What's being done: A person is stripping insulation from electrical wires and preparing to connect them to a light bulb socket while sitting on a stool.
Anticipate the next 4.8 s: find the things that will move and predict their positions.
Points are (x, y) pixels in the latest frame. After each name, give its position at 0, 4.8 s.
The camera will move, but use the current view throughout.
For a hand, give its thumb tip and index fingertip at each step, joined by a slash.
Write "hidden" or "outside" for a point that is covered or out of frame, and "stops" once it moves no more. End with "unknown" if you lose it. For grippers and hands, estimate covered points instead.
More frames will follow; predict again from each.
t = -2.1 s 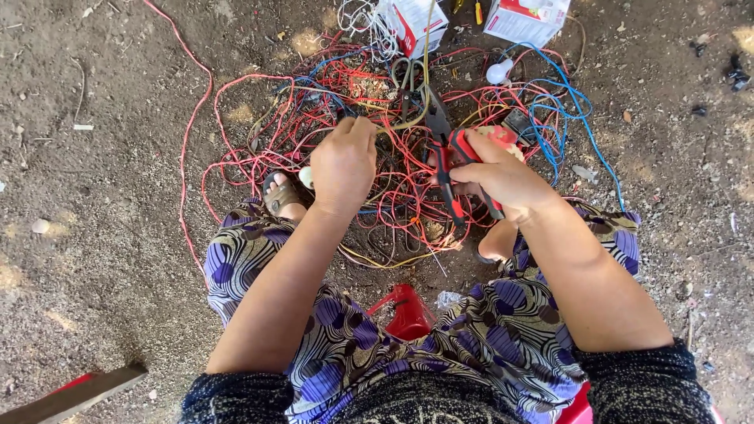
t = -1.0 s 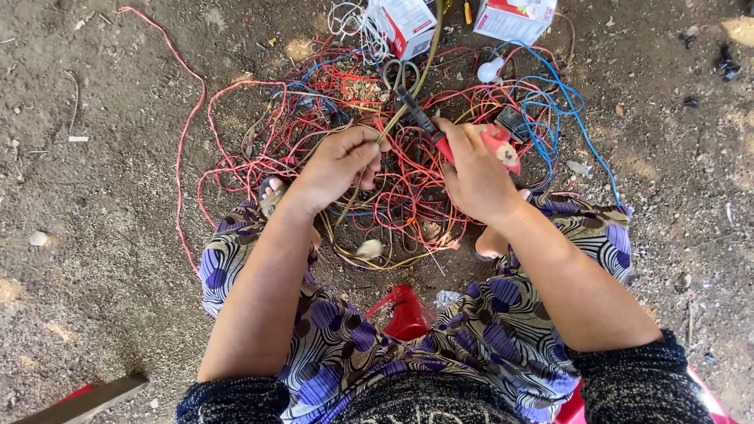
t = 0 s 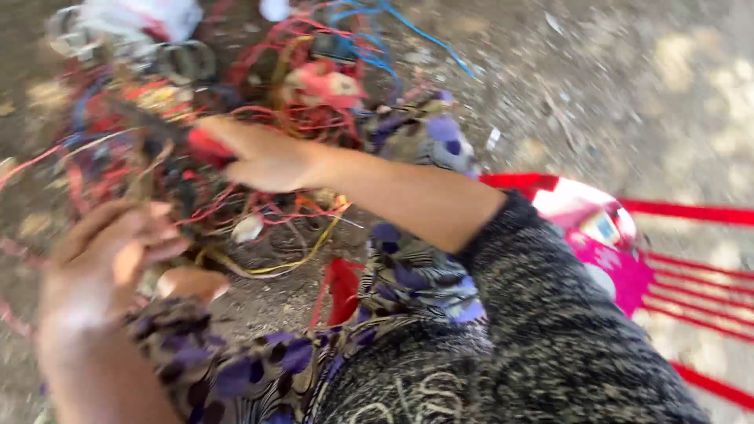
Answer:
yellow wire with white socket: (144, 186) outside
left hand: (146, 212)/(164, 205) outside

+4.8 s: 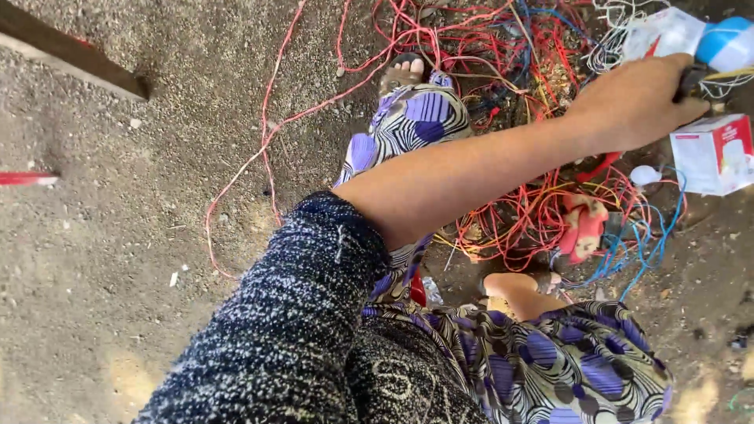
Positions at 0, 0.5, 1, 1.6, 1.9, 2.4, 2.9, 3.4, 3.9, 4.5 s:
red and black pliers: hidden hidden hidden (649, 253) (698, 242) (678, 249) (666, 233) (679, 239) (665, 238) (668, 213)
yellow wire with white socket: (725, 75) (734, 76) (753, 104) outside (727, 205) (704, 221) (679, 206) (695, 202) (628, 198) (638, 202)
left hand: (706, 111)/(690, 95) (699, 107)/(681, 94) (712, 137)/(685, 123) outside/(741, 171) (715, 198)/(705, 203) (709, 222)/(707, 228) (676, 206)/(674, 209) (693, 197)/(690, 205) (699, 165)/(697, 178) (704, 146)/(706, 157)

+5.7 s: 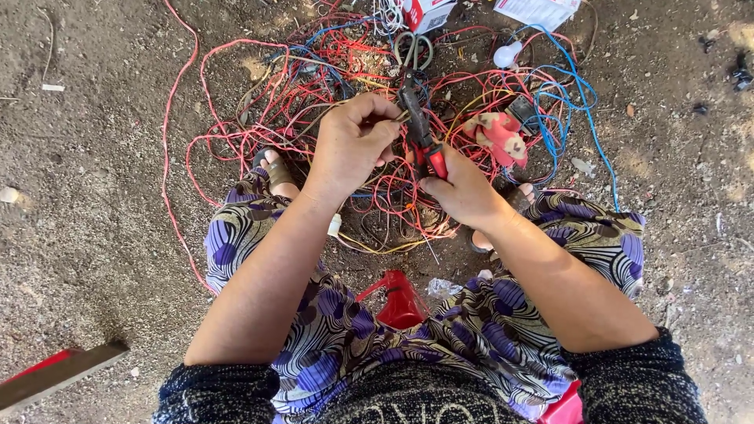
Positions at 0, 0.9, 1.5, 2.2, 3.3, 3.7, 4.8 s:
yellow wire with white socket: (398, 119) (396, 120) (398, 120) (399, 122) (402, 128) (399, 134) (393, 122)
left hand: (391, 124)/(399, 117) (390, 127)/(398, 117) (394, 129)/(398, 120) (395, 126)/(399, 120) (392, 128)/(401, 134) (391, 137)/(400, 145) (388, 131)/(393, 127)
right hand: (419, 186)/(419, 163) (425, 177)/(418, 162) (427, 170)/(422, 138) (426, 177)/(421, 152) (411, 180)/(406, 172) (424, 181)/(414, 170) (431, 187)/(426, 151)

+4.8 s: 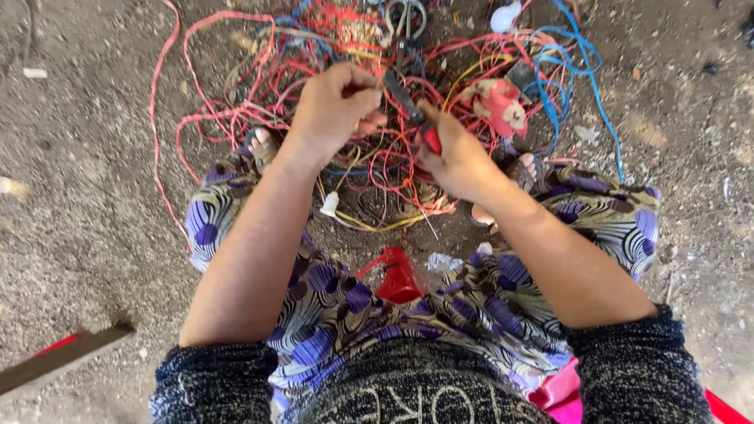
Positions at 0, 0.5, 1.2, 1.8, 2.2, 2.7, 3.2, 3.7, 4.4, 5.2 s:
red and black pliers: (416, 117) (428, 116) (432, 113) (435, 118) (430, 127) (482, 133) hidden hidden hidden hidden
large metal scissors: (404, 29) (404, 29) (404, 29) (404, 29) (404, 29) (404, 29) (404, 29) (404, 29) (404, 29) outside
yellow wire with white socket: (379, 88) (350, 108) (359, 121) (342, 118) (341, 162) (333, 165) (319, 50) (326, 48) (330, 54) (329, 61)
left hand: (374, 99)/(379, 94) (345, 69)/(359, 77) (378, 88)/(382, 94) (349, 77)/(363, 81) (376, 101)/(382, 107) (326, 93)/(318, 100) (316, 51)/(315, 53) (324, 51)/(324, 52) (325, 56)/(329, 57) (330, 60)/(336, 65)
right hand: (423, 158)/(417, 120) (425, 144)/(424, 139) (424, 141)/(427, 139) (423, 139)/(425, 133) (426, 146)/(419, 109) (470, 114)/(464, 107) (444, 186)/(441, 180) (426, 179)/(434, 151) (409, 132)/(411, 134) (393, 58)/(392, 63)

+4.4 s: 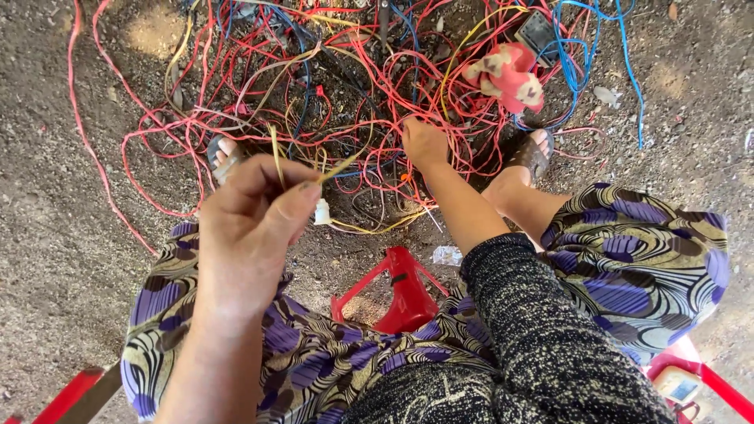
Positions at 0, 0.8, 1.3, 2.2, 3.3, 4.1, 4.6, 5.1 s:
large metal scissors: (384, 16) outside (424, 40) hidden hidden hidden hidden hidden
yellow wire with white socket: (318, 183) (317, 178) (292, 126) (431, 292) (481, 237) (385, 216) (416, 246) (379, 240)
left hand: (313, 192)/(317, 184) (319, 182)/(327, 179) (308, 154)/(319, 146) (428, 311)/(418, 295) (458, 251)/(482, 272) (385, 225)/(403, 214) (425, 253)/(437, 232) (387, 244)/(395, 232)
right hand: (407, 129)/(410, 132) (380, 39)/(380, 45) (380, 34)/(394, 52) (567, 400)/(547, 420) (515, 330)/(497, 318) (528, 294)/(499, 245) (469, 274)/(459, 206) (470, 298)/(446, 232)

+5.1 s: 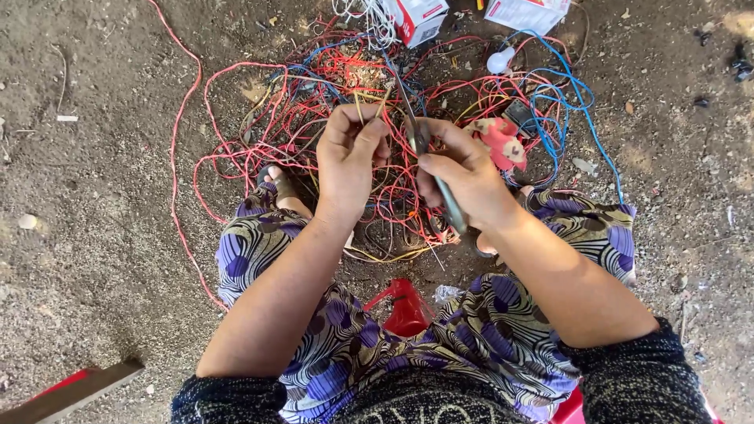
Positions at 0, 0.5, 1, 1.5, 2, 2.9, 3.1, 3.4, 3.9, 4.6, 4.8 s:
large metal scissors: (422, 147) (421, 170) (406, 177) (456, 160) (431, 156) (430, 153) (429, 153) (429, 154) (432, 154) (430, 154) (433, 162)
yellow wire with white socket: (371, 120) (378, 129) (354, 120) (369, 126) stops
left hand: (376, 123)/(381, 116) (398, 130)/(409, 122) (370, 119)/(385, 113) (380, 125)/(385, 108) (372, 125)/(385, 116) (385, 126)/(386, 114) (386, 126)/(386, 114) (384, 127)/(386, 124) (384, 129)/(383, 135) (387, 124)/(384, 136) (384, 121)/(382, 133)
right hand: (423, 158)/(411, 124) (438, 172)/(416, 190) (401, 224)/(377, 150) (430, 181)/(423, 141) (429, 175)/(440, 121) (428, 170)/(442, 117) (431, 170)/(442, 118) (433, 171)/(442, 119) (432, 170)/(445, 118) (428, 171)/(443, 118) (422, 184)/(429, 132)

